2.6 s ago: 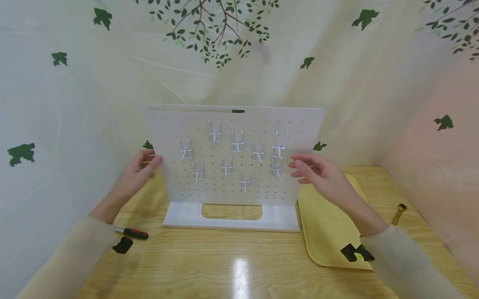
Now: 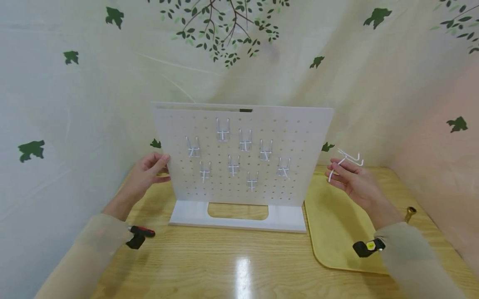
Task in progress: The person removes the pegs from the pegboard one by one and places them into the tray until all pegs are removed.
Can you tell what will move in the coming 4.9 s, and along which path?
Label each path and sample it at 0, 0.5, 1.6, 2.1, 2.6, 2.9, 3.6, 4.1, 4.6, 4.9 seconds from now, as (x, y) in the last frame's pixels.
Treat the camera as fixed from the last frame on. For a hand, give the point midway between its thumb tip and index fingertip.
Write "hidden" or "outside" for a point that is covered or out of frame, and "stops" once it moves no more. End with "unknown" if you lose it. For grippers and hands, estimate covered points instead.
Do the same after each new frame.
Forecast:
white wire peg hook: (345, 159) (327, 171) (317, 184) stops
right hand: (332, 166) (324, 178) (316, 187) (316, 188) (317, 188) (316, 189) (319, 174) (292, 163) (269, 158) (264, 158)

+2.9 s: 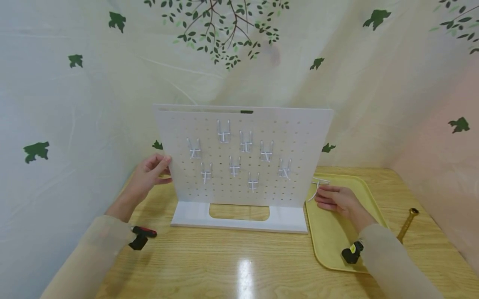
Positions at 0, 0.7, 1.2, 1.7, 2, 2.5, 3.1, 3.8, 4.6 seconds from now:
white wire peg hook: (266, 152) (266, 152) (266, 152) (266, 152) (266, 152) (266, 152) (265, 152) (269, 154) (337, 150)
right hand: (317, 190) (319, 174) (292, 163) (269, 159) (265, 158) (264, 158) (264, 161) (271, 163) (333, 161)

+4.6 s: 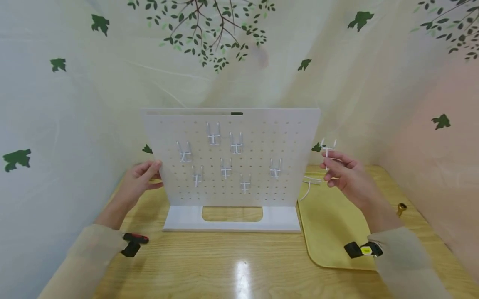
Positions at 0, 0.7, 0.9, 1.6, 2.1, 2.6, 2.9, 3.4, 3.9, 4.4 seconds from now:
white wire peg hook: (327, 149) (339, 167) (337, 171) (332, 178) (327, 183) stops
right hand: (323, 160) (337, 172) (336, 176) (330, 183) (327, 186) (325, 186) (325, 187) (325, 186) (325, 188) (323, 178)

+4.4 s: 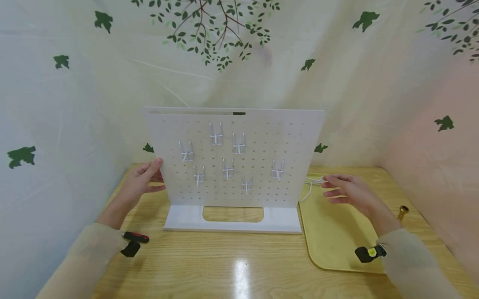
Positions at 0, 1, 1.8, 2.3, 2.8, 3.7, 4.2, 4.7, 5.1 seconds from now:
white wire peg hook: (239, 145) (239, 145) (238, 143) (239, 143) (239, 144) (254, 144) (301, 149) (343, 158) (351, 169)
right hand: (325, 179) (257, 153) (234, 150) (234, 150) (235, 150) (250, 155) (292, 161) (334, 169) (345, 176)

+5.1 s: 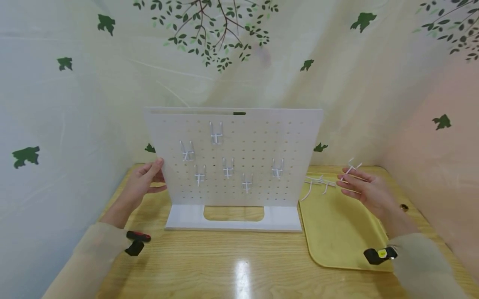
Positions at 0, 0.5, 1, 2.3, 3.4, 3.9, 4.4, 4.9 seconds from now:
white wire peg hook: (350, 169) (352, 175) (346, 184) (345, 185) hidden hidden (343, 186) (343, 186)
right hand: (344, 175) (346, 184) (341, 190) (342, 191) (287, 166) (255, 148) (225, 145) (212, 141)

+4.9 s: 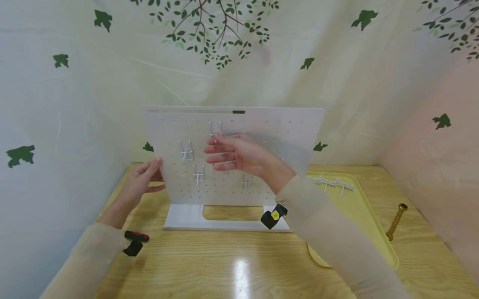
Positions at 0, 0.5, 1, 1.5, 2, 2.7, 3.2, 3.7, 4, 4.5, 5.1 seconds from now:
white wire peg hook: (216, 132) (216, 132) (217, 132) (249, 139) (297, 170) (324, 196) (317, 198) (314, 202) stops
right hand: (211, 140) (210, 139) (212, 141) (246, 152) (293, 182) (321, 203) (314, 205) (312, 209) (312, 208) (316, 209) (322, 191)

